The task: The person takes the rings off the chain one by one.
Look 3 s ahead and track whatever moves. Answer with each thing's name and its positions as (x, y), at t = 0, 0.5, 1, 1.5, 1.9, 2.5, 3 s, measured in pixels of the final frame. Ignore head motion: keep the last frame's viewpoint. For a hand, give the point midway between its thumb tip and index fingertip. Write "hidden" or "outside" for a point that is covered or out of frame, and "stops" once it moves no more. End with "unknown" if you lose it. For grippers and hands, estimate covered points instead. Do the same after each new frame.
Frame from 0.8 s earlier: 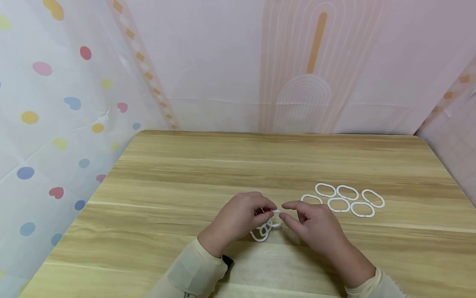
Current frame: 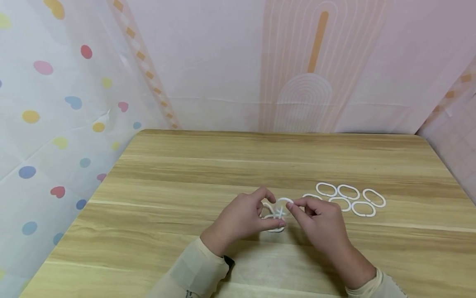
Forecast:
chain of white plastic rings: (274, 223) (275, 222) (271, 218) (276, 219) (282, 232) (285, 232) hidden
white plastic oval ring: (283, 206) (285, 203) (286, 204) (285, 202) (287, 200) (289, 198) hidden
white plastic oval ring: hidden hidden (273, 206) (281, 213) (289, 224) (288, 218) hidden
left hand: (268, 213) (265, 212) (258, 207) (264, 214) (270, 220) (269, 217) unknown
right hand: (277, 206) (280, 204) (280, 203) (280, 203) (282, 202) (284, 199) unknown

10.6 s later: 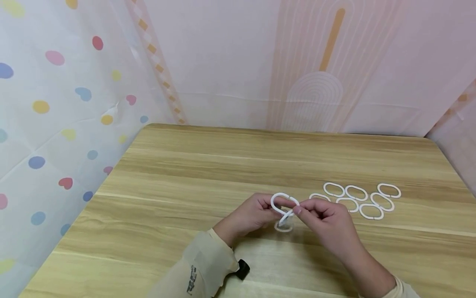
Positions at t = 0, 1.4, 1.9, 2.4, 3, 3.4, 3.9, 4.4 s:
chain of white plastic rings: (284, 223) (283, 212) (282, 209) (284, 208) (284, 208) (286, 209) (286, 211) hidden
white plastic oval ring: (285, 204) (281, 209) (290, 206) (292, 209) (296, 208) (297, 208) (296, 209) hidden
left hand: (279, 211) (271, 201) (268, 199) (269, 200) (269, 201) stops
right hand: (284, 210) (281, 215) (287, 214) (286, 217) (291, 214) stops

